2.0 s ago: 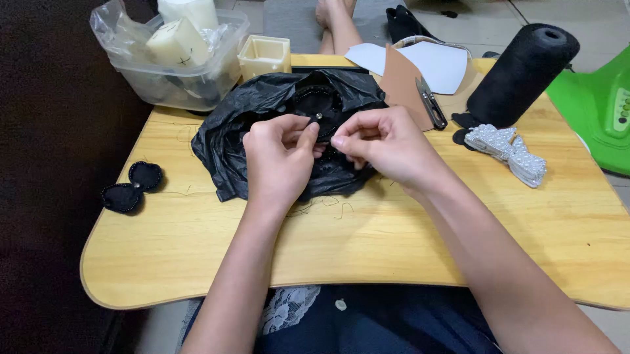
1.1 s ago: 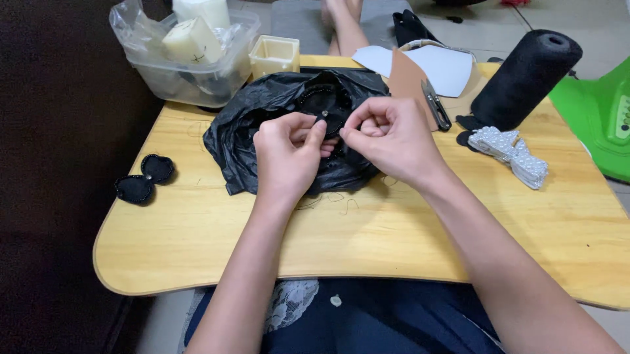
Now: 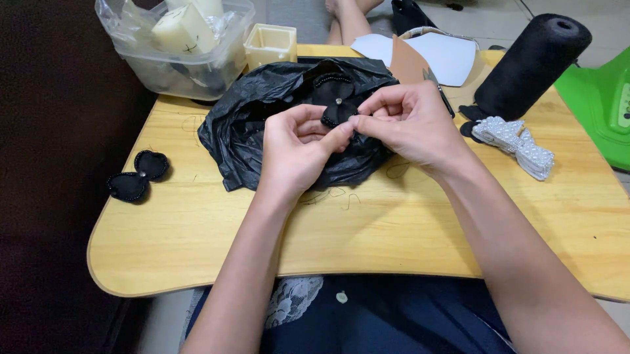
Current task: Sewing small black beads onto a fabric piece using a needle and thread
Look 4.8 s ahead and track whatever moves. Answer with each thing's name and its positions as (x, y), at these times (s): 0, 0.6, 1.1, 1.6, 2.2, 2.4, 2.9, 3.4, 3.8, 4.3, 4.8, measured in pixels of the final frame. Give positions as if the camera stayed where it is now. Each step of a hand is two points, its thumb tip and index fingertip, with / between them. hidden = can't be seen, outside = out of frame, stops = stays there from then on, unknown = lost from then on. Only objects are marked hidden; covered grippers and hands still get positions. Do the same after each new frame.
black beaded fabric bow: (338, 100) (340, 100) (334, 99) (327, 98) (205, 84) (165, 86) (186, 76) (212, 89) (215, 89) (219, 91) (221, 93)
sewing needle with thread: hidden hidden hidden (349, 114) (378, 91) (389, 81) (420, 55) (431, 52) (402, 61) (380, 63) (364, 79)
left hand: (347, 126)/(336, 115) (350, 132)/(337, 115) (345, 131)/(334, 113) (340, 127)/(328, 110) (230, 117)/(209, 99) (186, 116)/(166, 103) (207, 109)/(190, 91) (232, 116)/(218, 103) (230, 120)/(219, 105) (239, 119)/(219, 103) (239, 119)/(221, 103)
right hand: (355, 122)/(356, 115) (356, 121)/(358, 115) (365, 113)/(361, 106) (361, 118)/(354, 112) (362, 115)/(356, 112) (361, 112)/(359, 111) (433, 52)/(436, 67) (429, 60)/(426, 64) (403, 66)/(405, 80) (377, 68)/(370, 81) (368, 77)/(363, 88)

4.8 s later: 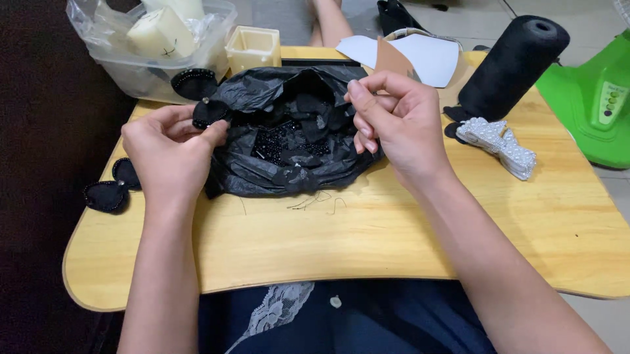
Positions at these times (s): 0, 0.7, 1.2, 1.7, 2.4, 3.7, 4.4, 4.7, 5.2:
black beaded fabric bow: (205, 99) (207, 100) (278, 104) (283, 104) (288, 105) (299, 109) (298, 108) (302, 105) (300, 95)
sewing needle with thread: (348, 85) (345, 85) (307, 124) (309, 128) (311, 131) hidden hidden hidden hidden
left hand: (224, 125)/(205, 109) (227, 127)/(208, 113) (296, 132)/(282, 116) (302, 131)/(285, 114) (307, 133)/(289, 114) (307, 135)/(292, 118) (301, 122)/(289, 113) (310, 127)/(295, 110) (319, 121)/(313, 108)
right hand: (352, 83)/(348, 93) (351, 82)/(346, 93) (319, 133)/(313, 138) (320, 136)/(315, 143) (323, 138)/(316, 146) (321, 141)/(312, 147) (300, 124)/(310, 140) (302, 112)/(317, 140) (330, 97)/(325, 112)

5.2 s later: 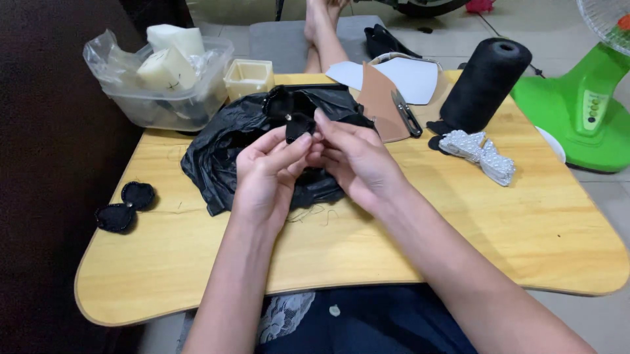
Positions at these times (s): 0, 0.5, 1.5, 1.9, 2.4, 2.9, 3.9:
black beaded fabric bow: (289, 117) (233, 107) (207, 137) (225, 159) (227, 180) (258, 141) (300, 148)
sewing needle with thread: hidden hidden hidden (391, 75) hidden hidden (334, 138)
left hand: (308, 139)/(303, 128) (247, 129)/(251, 123) (219, 134)/(231, 122) (241, 164)/(235, 156) (240, 184)/(244, 175) (259, 125)/(272, 126) (322, 138)/(324, 146)
right hand: (317, 117)/(314, 131) (363, 96)/(356, 99) (423, 67)/(407, 87) (396, 71)/(386, 87) (361, 94)/(361, 104) (326, 140)/(335, 143) (341, 131)/(337, 134)

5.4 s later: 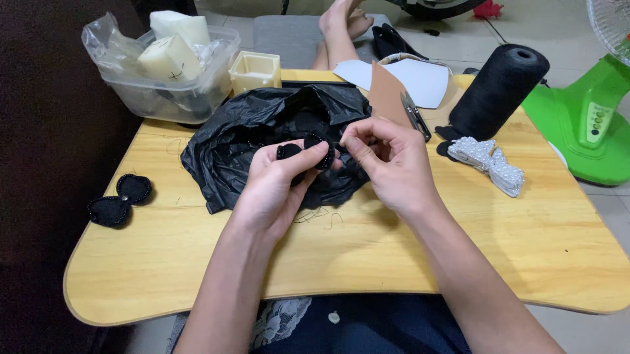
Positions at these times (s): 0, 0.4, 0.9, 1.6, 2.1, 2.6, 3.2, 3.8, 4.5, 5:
sewing needle with thread: (338, 145) (336, 146) (337, 147) (337, 148) (337, 147) (338, 146) (337, 146) (336, 145) (334, 144) (372, 117)
left hand: (332, 145)/(329, 149) (331, 144)/(327, 148) (330, 146)/(329, 148) (327, 145)/(328, 148) (327, 145)/(327, 147) (328, 145)/(328, 147) (333, 145)/(333, 145) (332, 147)/(333, 148) (330, 152)/(328, 156) (307, 150)/(306, 145)

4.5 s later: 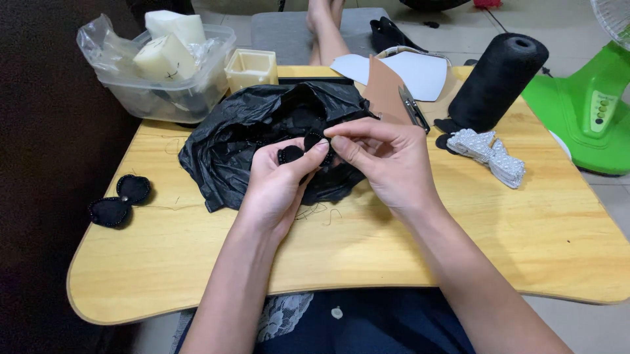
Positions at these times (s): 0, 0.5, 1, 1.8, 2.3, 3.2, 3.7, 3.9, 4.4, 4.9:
black beaded fabric bow: (304, 151) (291, 146) (257, 138) (222, 130) (242, 125) (301, 147) (300, 148) (301, 147) (305, 150) (311, 154)
sewing needle with thread: (329, 139) (367, 111) (407, 81) (424, 74) (388, 102) (331, 147) (330, 145) (331, 147) stops
left hand: (325, 147)/(324, 151) (302, 146)/(302, 141) (264, 141)/(262, 136) (233, 131)/(227, 130) (255, 119)/(256, 117) (314, 139)/(320, 134) (316, 139)/(322, 135) (315, 138)/(322, 135) (322, 140)/(327, 134) (331, 146)/(332, 142)
right hand: (334, 140)/(333, 131) (339, 133)/(339, 128) (404, 96)/(395, 94) (425, 84)/(416, 80) (383, 109)/(375, 100) (346, 154)/(337, 149) (346, 153)/(335, 149) (345, 152)/(335, 149) (345, 149)/(334, 146) (342, 149)/(341, 153)

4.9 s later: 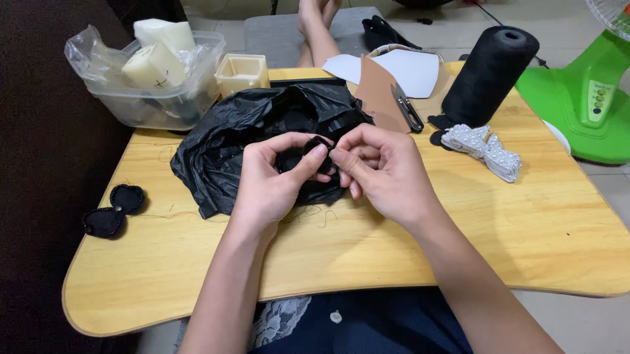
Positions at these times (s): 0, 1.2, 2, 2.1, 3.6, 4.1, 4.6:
black beaded fabric bow: (304, 157) (310, 154) (302, 155) (302, 154) (291, 152) (273, 143) (312, 158)
sewing needle with thread: (329, 147) (321, 141) (314, 140) (314, 140) hidden hidden hidden
left hand: (325, 148)/(325, 144) (299, 130)/(311, 137) (304, 134)/(314, 140) (305, 136)/(314, 143) (305, 156)/(282, 119) (280, 133)/(256, 120) (322, 157)/(309, 128)
right hand: (336, 151)/(335, 155) (331, 152)/(335, 159) (317, 147)/(323, 146) (316, 147)/(323, 146) (401, 88)/(400, 83) (432, 83)/(419, 86) (332, 138)/(336, 138)

